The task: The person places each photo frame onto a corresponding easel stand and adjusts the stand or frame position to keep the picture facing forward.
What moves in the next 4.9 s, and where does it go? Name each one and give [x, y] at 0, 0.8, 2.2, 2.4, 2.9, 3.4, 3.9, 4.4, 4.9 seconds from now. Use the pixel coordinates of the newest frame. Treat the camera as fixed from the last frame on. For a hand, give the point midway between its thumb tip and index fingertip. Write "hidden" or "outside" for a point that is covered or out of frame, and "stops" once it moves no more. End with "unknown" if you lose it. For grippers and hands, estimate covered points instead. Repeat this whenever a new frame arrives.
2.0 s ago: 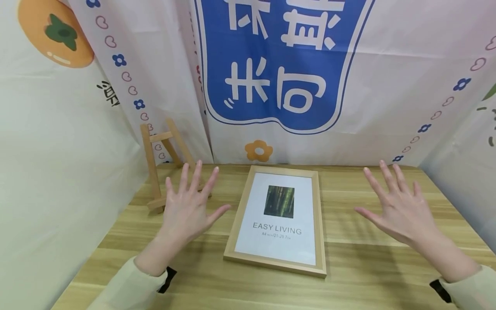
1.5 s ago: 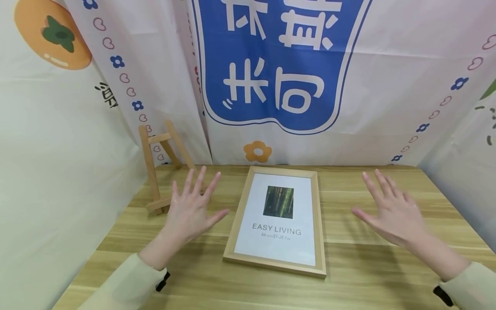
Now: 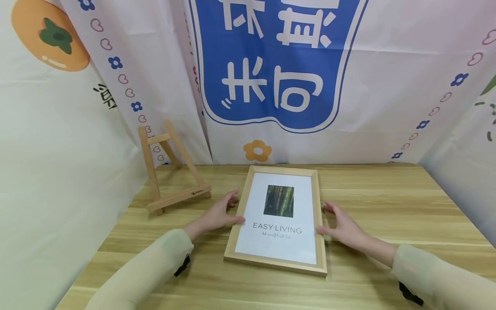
wooden photo frame with forest print: [278, 216] [279, 215] [282, 209] [283, 205] [268, 183] [246, 173] [218, 163] [193, 149] [180, 141]
left hand: [235, 204] [237, 207] [235, 206] [235, 203] [216, 192] [194, 188] [169, 185] [145, 175] [132, 167]
right hand: [313, 213] [310, 216] [312, 211] [314, 206] [301, 185] [283, 175] [260, 165] [237, 149] [224, 142]

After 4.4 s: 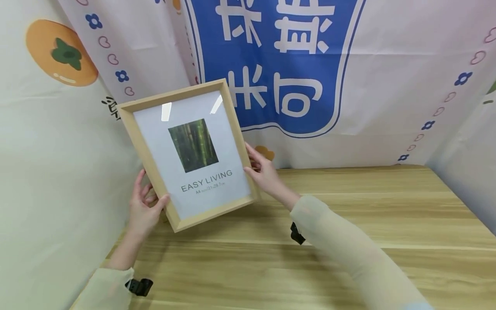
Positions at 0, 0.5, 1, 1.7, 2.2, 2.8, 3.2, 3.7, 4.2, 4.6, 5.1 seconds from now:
wooden photo frame with forest print: [195, 156] [182, 148] [171, 148] [164, 149] [164, 149] [162, 151] [162, 151] [162, 151] [163, 152] [163, 151] [172, 152]
small wooden easel stand: [167, 176] [167, 176] [167, 176] [167, 176] [167, 176] [167, 176] [167, 176] [167, 176] [164, 205] [165, 206] [176, 207]
left hand: [150, 182] [137, 175] [127, 173] [121, 173] [121, 172] [118, 172] [119, 172] [128, 191] [136, 200] [137, 202] [145, 203]
right hand: [238, 155] [226, 148] [215, 149] [209, 154] [208, 155] [205, 158] [204, 159] [206, 171] [205, 179] [205, 180] [214, 179]

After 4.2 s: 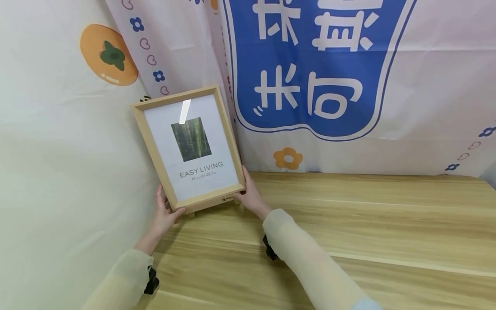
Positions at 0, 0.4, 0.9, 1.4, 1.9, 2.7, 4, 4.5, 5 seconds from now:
wooden photo frame with forest print: [193, 150] [193, 149] [201, 150] [213, 151] [230, 151] [265, 151] [320, 150] [324, 149] [323, 149]
small wooden easel stand: [211, 203] [211, 204] [219, 206] [233, 207] [252, 209] [283, 212] [322, 219] stops
left hand: [166, 196] [167, 197] [175, 199] [187, 200] [204, 200] [234, 201] [273, 197] stops
right hand: [232, 179] [232, 179] [241, 179] [254, 181] [271, 182] [305, 188] [356, 201] stops

